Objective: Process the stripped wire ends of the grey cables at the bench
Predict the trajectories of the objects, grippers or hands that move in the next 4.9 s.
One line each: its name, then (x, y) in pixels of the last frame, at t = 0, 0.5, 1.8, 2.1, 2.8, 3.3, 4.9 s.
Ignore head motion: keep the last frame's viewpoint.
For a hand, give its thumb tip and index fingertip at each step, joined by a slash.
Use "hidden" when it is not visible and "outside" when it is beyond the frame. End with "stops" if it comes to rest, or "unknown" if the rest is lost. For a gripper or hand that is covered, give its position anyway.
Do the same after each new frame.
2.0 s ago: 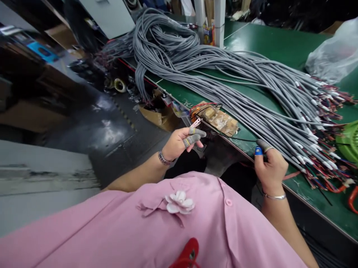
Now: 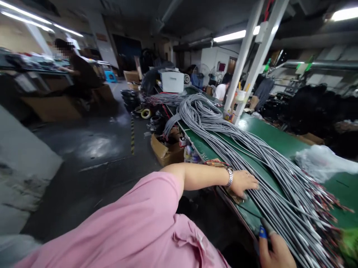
bunch of grey cables with stripped ends: hidden (279, 229) (288, 131) (229, 92) (183, 191) (177, 193) (173, 187)
left hand: (246, 195)/(257, 188) (261, 213)/(270, 203) (285, 148)/(278, 143) (239, 108)/(238, 111) (185, 209)/(180, 212) (178, 210)/(177, 212) (173, 198)/(174, 210)

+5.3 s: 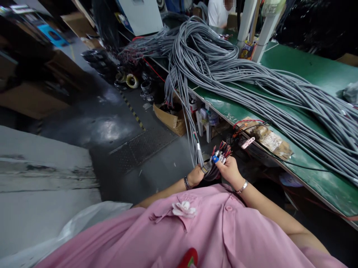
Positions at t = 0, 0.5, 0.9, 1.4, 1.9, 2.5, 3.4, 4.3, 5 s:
bunch of grey cables with stripped ends: (213, 164) (210, 159) (210, 157) (213, 162) (213, 161) (204, 166) (231, 174) (229, 172) (216, 163)
right hand: (215, 158)/(217, 164) (215, 163)/(211, 160) (217, 163)/(215, 161) (219, 163)/(217, 161) (219, 161)/(217, 158) (202, 163)/(205, 163) (244, 176)/(238, 170) (246, 171)/(241, 168) (233, 164)/(230, 163)

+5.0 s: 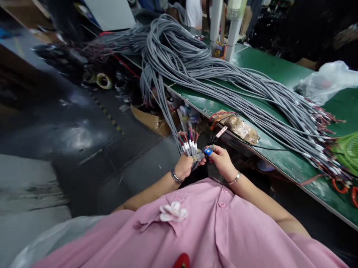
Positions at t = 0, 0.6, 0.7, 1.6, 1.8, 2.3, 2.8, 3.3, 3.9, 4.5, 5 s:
bunch of grey cables with stripped ends: (192, 152) (179, 154) (175, 153) (176, 175) (183, 175) (190, 153) (190, 146) stops
left hand: (204, 154)/(204, 156) (192, 156)/(192, 159) (187, 156)/(187, 159) (192, 182)/(194, 179) (198, 184)/(197, 181) (204, 155)/(204, 158) (204, 148)/(202, 153) stops
right hand: (206, 151)/(205, 151) (203, 155)/(203, 156) (198, 154)/(199, 155) (187, 178)/(192, 176) (193, 178)/(196, 175) (207, 153)/(207, 153) (205, 144)/(206, 147) (203, 144)/(205, 145) (204, 148)/(206, 149) (203, 147)/(205, 149) (206, 147)/(207, 149)

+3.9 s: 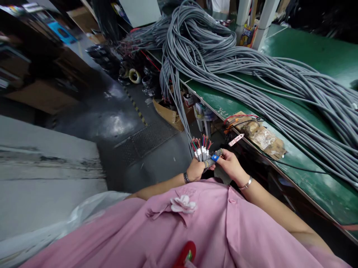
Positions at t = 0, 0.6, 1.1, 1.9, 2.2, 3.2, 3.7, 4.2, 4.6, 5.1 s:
bunch of grey cables with stripped ends: (202, 156) (201, 157) (200, 155) (206, 159) (207, 160) (215, 146) (216, 145) (215, 146) (211, 149) (214, 146)
left hand: (216, 160)/(213, 161) (214, 161)/(213, 163) (214, 158)/(212, 162) (217, 167)/(213, 170) (217, 169)/(213, 170) (227, 155)/(226, 159) (228, 152)/(227, 158) (228, 154)/(226, 158) (227, 156)/(224, 161) (227, 153)/(227, 156)
right hand: (213, 157)/(216, 158) (213, 157)/(215, 159) (217, 157)/(218, 158) (215, 163)/(215, 155) (213, 164)/(214, 156) (242, 139)/(235, 143) (238, 138)/(228, 141) (248, 136)/(235, 141) (244, 138)/(235, 141) (244, 138)/(237, 142)

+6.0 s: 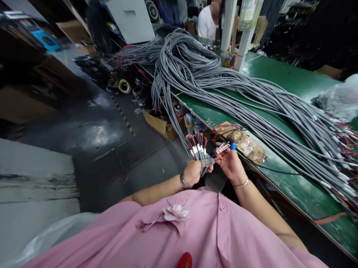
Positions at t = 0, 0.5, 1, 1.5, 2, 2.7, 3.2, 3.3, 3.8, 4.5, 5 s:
right hand: (232, 145)/(221, 148) (229, 144)/(222, 148) (232, 147)/(219, 151) (214, 162)/(215, 164) (215, 160)/(218, 163) (229, 153)/(220, 156) unknown

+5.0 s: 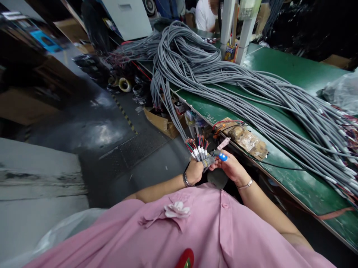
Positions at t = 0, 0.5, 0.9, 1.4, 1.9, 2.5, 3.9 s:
bunch of grey cables with stripped ends: (200, 156) (203, 159) (203, 152) (206, 149) (200, 154) (198, 157) (203, 149)
left hand: (214, 158)/(213, 164) (217, 164)/(214, 166) (216, 157)/(215, 161) (219, 154)/(218, 157) (215, 158)/(214, 163) (212, 159)/(212, 165) (215, 155)/(215, 159)
right hand: (221, 154)/(216, 158) (216, 161)/(213, 162) (231, 143)/(220, 148) (230, 139)/(222, 145) (223, 156)/(217, 157) (215, 158)/(216, 160) (231, 142)/(223, 146)

